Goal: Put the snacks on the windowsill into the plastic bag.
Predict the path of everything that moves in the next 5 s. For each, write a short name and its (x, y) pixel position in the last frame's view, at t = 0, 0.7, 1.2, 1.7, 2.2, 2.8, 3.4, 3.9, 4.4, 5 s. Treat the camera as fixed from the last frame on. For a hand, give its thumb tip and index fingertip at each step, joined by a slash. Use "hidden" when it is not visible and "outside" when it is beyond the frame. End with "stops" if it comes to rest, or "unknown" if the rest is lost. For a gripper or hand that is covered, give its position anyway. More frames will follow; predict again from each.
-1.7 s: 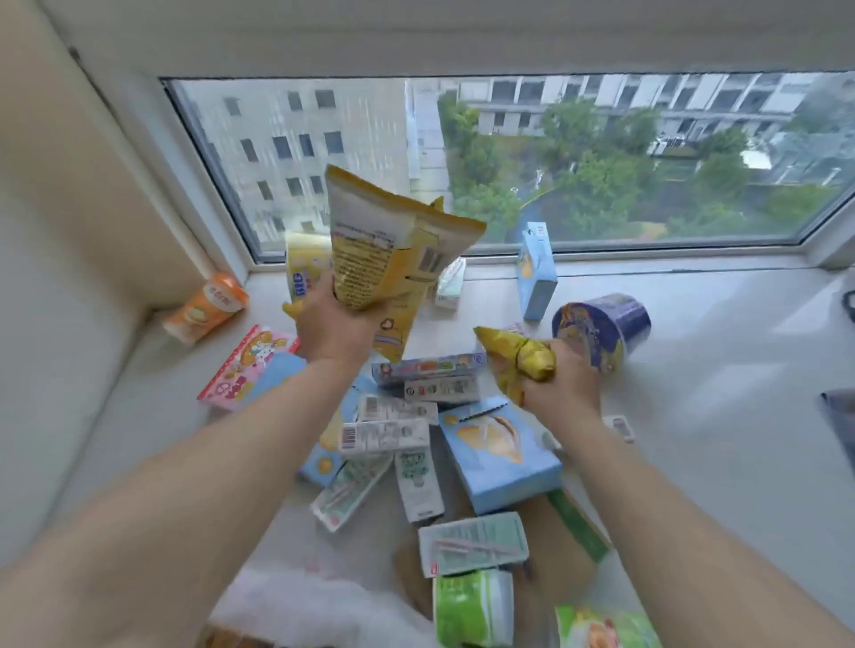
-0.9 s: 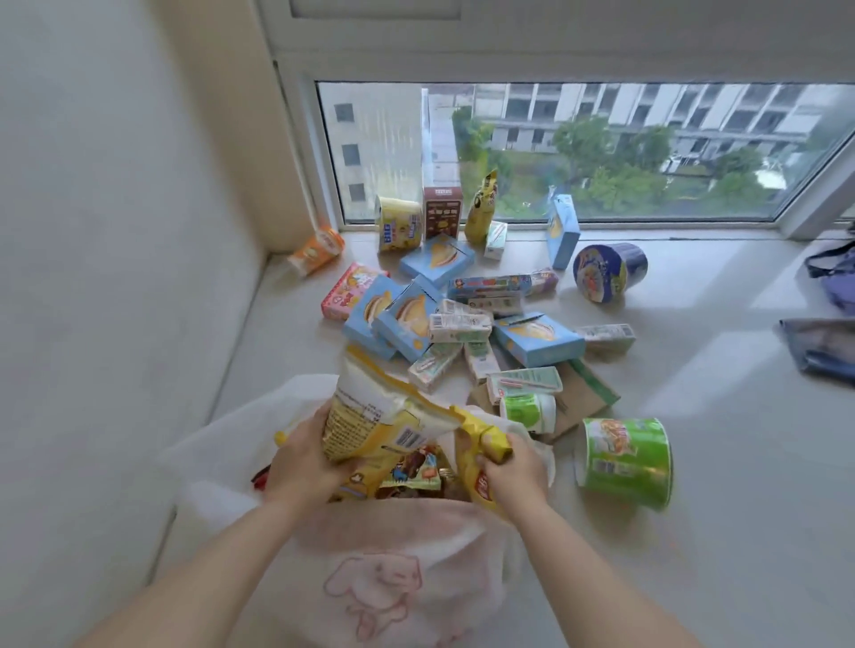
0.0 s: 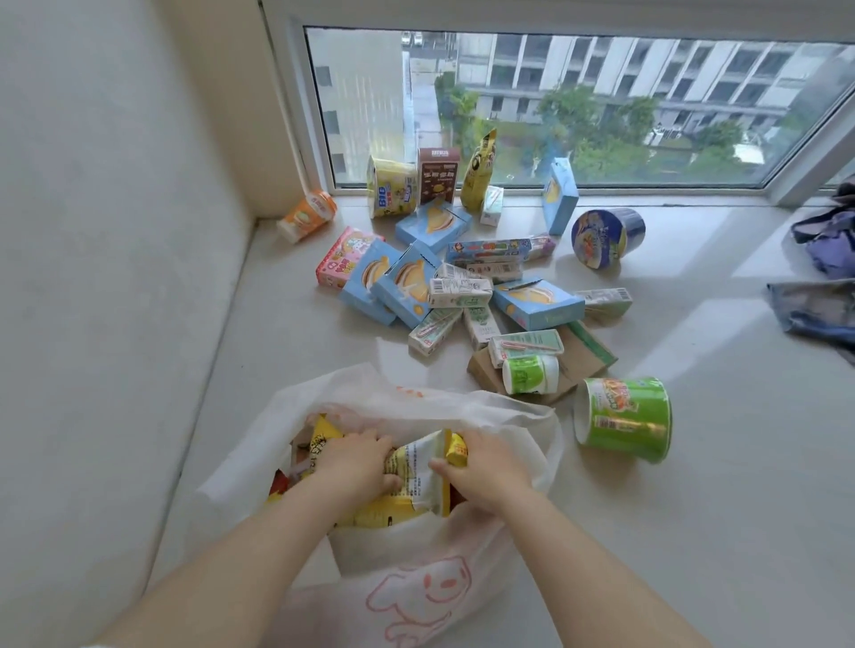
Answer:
light blue yogurt cake box: (410, 285) (417, 279) (413, 252) (423, 218) (426, 220) (432, 229) (412, 245) (386, 460) (383, 460) (364, 440)
long yellow YAO snack bag: (478, 174) (478, 174) (478, 174) (478, 174) (478, 167) (464, 203) (483, 243) (489, 374) (484, 399) (356, 452)
left hand: (407, 469)/(401, 433) (407, 270)/(386, 256) (410, 234)/(395, 240) (420, 233)/(421, 214) (435, 241)/(429, 213) (441, 254)/(430, 210) (435, 276)/(388, 219) (371, 512)/(380, 416) (400, 463)/(391, 422) (213, 393)/(237, 359)
right hand: (433, 452)/(452, 435) (499, 271)/(498, 277) (478, 223)/(475, 229) (473, 198)/(484, 189) (474, 151)/(493, 143) (475, 210)/(470, 193) (496, 252)/(505, 238) (515, 386)/(520, 360) (509, 419)/(515, 395) (385, 439)/(378, 415)

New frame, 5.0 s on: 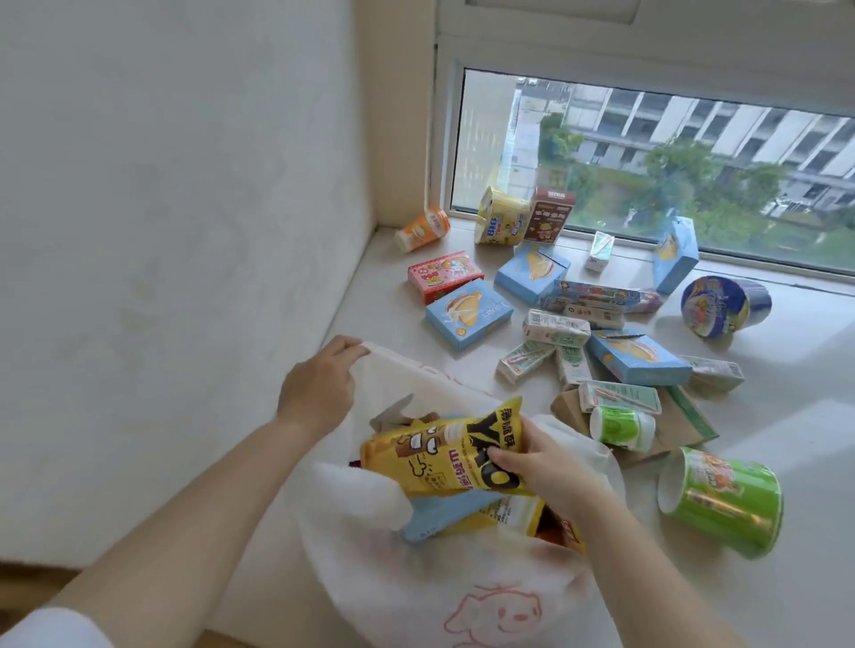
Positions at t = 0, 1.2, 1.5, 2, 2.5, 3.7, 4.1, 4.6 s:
large yellow and white snack bag: (505, 514) (505, 514) (505, 514) (505, 514) (508, 556) (476, 488) stops
white plastic bag: (448, 508) (474, 460) (459, 464) (466, 443) (458, 474) (522, 503) stops
long yellow YAO snack bag: (448, 454) (422, 395) (422, 395) (422, 395) (422, 395) hidden hidden hidden
small green and white cup: (621, 428) (621, 428) (621, 428) (621, 428) (621, 428) (621, 428) (601, 408) (591, 402)
white and green milk carton with straw: (620, 397) (620, 397) (620, 397) (620, 397) (620, 397) (620, 397) (610, 383) (622, 390)
left hand: (342, 368)/(365, 344) (377, 366)/(385, 310) (399, 401)/(406, 376) (348, 552)/(377, 541) (480, 574)/(481, 525) (558, 359)/(551, 359) (535, 371)/(513, 350) (540, 383)/(515, 367)
right hand: (482, 449)/(479, 424) (607, 339)/(613, 341) (574, 414)/(618, 402) (600, 500)/(608, 490) (596, 529)/(636, 485) (612, 437)/(598, 384) (596, 427)/(592, 372) (585, 421)/(587, 356)

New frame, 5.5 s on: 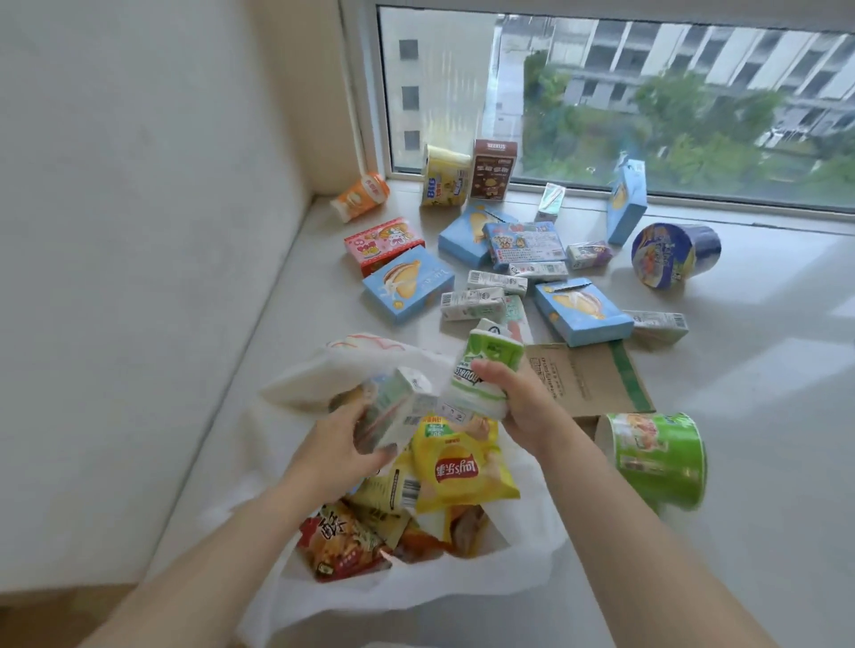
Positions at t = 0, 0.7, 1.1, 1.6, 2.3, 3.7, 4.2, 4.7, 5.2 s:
white plastic bag: (394, 488) (394, 488) (416, 495) (435, 482) stops
small green and white cup: (484, 371) (439, 522) (464, 541) stops
white and green milk carton with straw: (492, 331) (456, 470) (448, 475) stops
pair of white milk cartons: (481, 295) (481, 295) (481, 295) (491, 290) (497, 299) (463, 280) (452, 272) (468, 338) (417, 470)
pair of white and green milk cartons: (516, 321) (516, 321) (516, 321) (512, 308) (521, 311) (513, 285) (530, 261) (547, 357) (499, 498)
left hand: (397, 448)/(386, 417) (386, 491)/(378, 494) (456, 358)/(461, 359) (470, 306)/(476, 284) (492, 317)/(496, 297) (465, 309)/(456, 288) (472, 276)/(450, 275) (497, 355)/(484, 328) (413, 507)/(408, 475)
right hand: (462, 374)/(499, 321) (433, 531)/(421, 438) (484, 389)/(482, 385) (509, 325)/(514, 315) (518, 335)/(538, 321) (508, 314)/(508, 290) (507, 277)/(516, 278) (531, 351)/(526, 344) (467, 466)/(487, 455)

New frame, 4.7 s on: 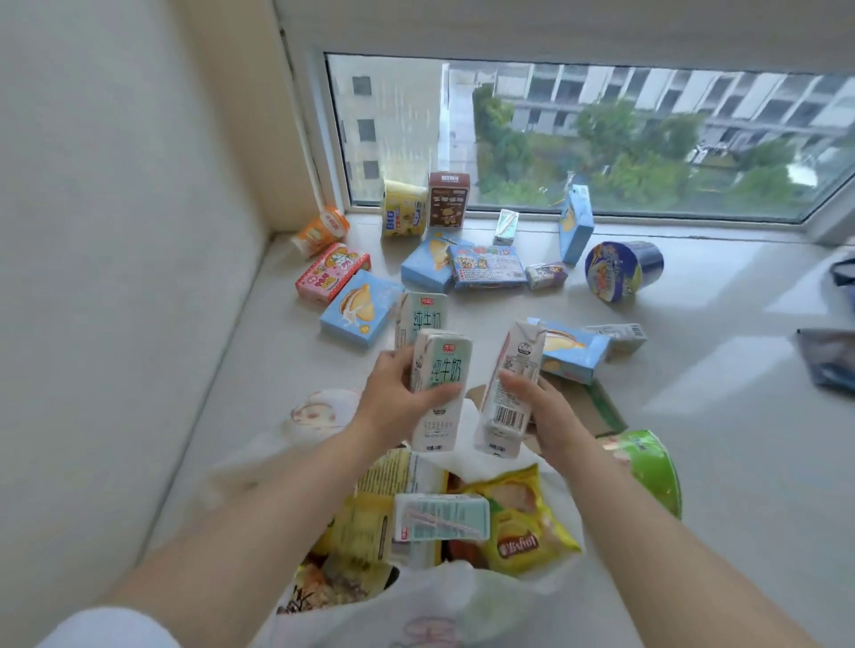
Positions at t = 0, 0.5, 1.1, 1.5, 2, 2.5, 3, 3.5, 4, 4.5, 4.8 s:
white plastic bag: (401, 534) (401, 534) (389, 512) (402, 503) (383, 495) (389, 499) (385, 498) (398, 473) (377, 482) (369, 478) (387, 466)
pair of white milk cartons: (433, 374) (393, 512) (341, 544) stops
pair of white and green milk cartons: (510, 387) (471, 578) (411, 579) (338, 541) (284, 542) stops
left hand: (463, 387)/(448, 361) (392, 552)/(385, 518) (347, 463)/(353, 424) (317, 404)/(338, 391) (283, 398)/(304, 330) (307, 411)/(318, 345) (304, 425)/(307, 359) (256, 418)/(262, 351) (246, 539)/(259, 474) (82, 486)/(77, 482) (268, 493)/(215, 474)
right hand: (496, 380)/(491, 371) (444, 502)/(463, 488) (420, 503)/(447, 487) (389, 518)/(403, 451) (452, 453)/(478, 397) (501, 476)/(535, 445) (522, 489)/(520, 496) (528, 421)/(533, 437) (430, 444)/(444, 383) (415, 450)/(413, 404) (251, 566)/(286, 555)

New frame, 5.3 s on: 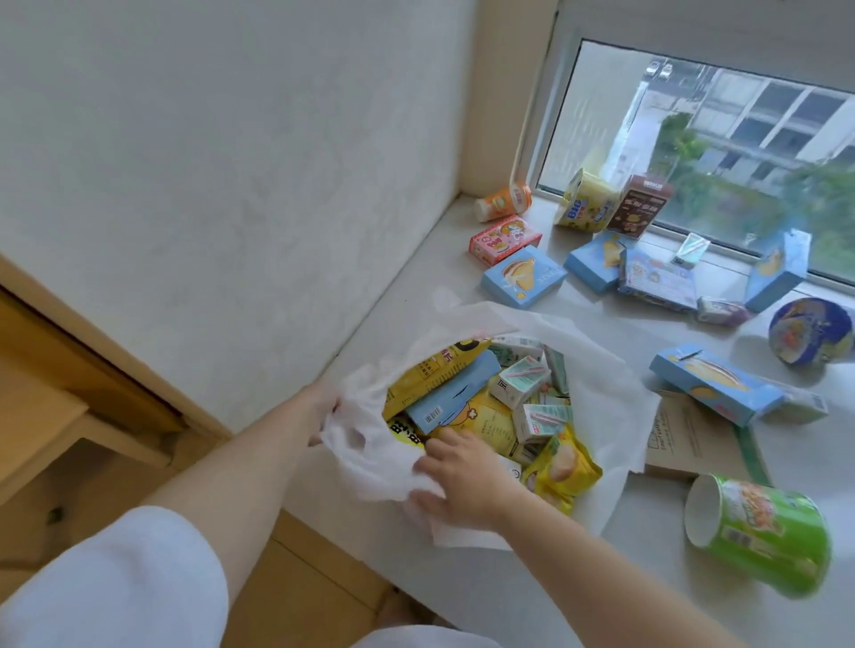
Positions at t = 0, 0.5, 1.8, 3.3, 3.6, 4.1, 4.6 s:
white plastic bag: (488, 421) (477, 453) (490, 446) stops
light blue yogurt cake box: (597, 261) (597, 261) (597, 261) (599, 276) (597, 256) (570, 252) (529, 372)
flat blue cartoon candy box: (659, 279) (659, 279) (659, 279) (638, 303) (638, 288) (656, 281) (643, 331)
left hand: (339, 407)/(352, 412) (441, 332)/(434, 338) (538, 252)/(534, 234) (608, 258)/(588, 271) (605, 239)/(584, 248) (566, 244)/(552, 236) (510, 363)/(551, 365)
right hand: (416, 487)/(429, 482) (583, 393)/(628, 378) (624, 297)/(628, 298) (636, 298)/(641, 310) (646, 287)/(646, 293) (670, 286)/(671, 287) (674, 325)/(687, 321)

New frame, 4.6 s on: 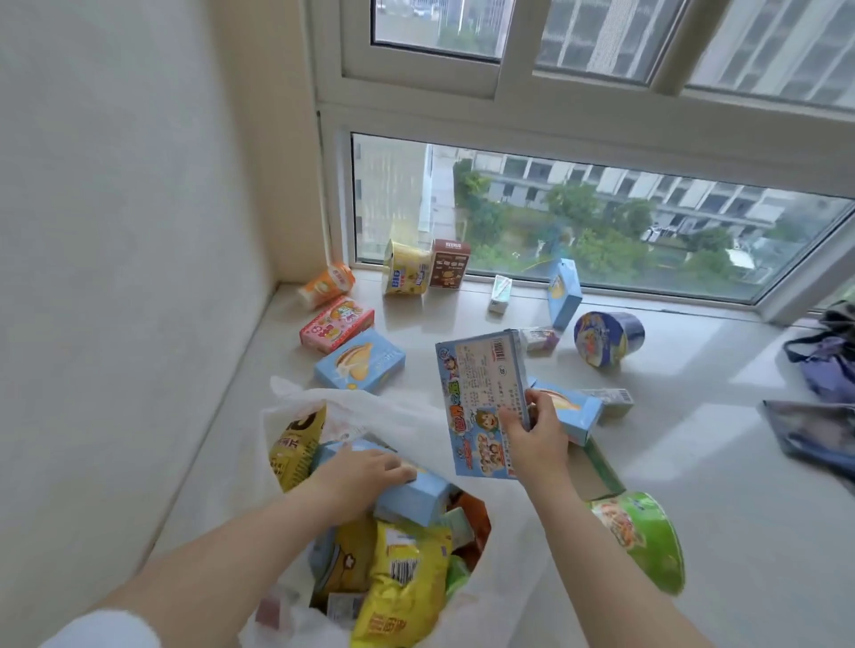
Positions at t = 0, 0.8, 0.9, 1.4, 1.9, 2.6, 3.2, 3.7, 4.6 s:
white plastic bag: (401, 528) (397, 526) (394, 525) (392, 521) (419, 505) stops
flat blue cartoon candy box: (484, 404) (383, 458) (416, 447) (401, 462) (427, 480) stops
light blue yogurt cake box: (359, 362) (359, 362) (359, 362) (359, 362) (365, 358) (392, 339) (404, 322) (393, 356) (375, 491)
brown biscuit box: (449, 263) (449, 263) (449, 263) (449, 263) (449, 263) (449, 263) (443, 268) (438, 315) (461, 420)
left hand: (371, 480)/(414, 464) (285, 432)/(304, 397) (276, 432)/(298, 393) (337, 372)/(326, 381) (376, 391)/(350, 350) (419, 350)/(400, 314) (426, 332)/(408, 297) (417, 368)/(396, 326) (358, 451)/(376, 470)
right hand: (504, 399)/(513, 391) (407, 523)/(404, 481) (423, 464)/(417, 442) (396, 418)/(394, 421) (428, 335)/(429, 341) (444, 302)/(444, 292) (458, 269)/(454, 252) (452, 322)/(446, 304) (460, 449)/(485, 439)

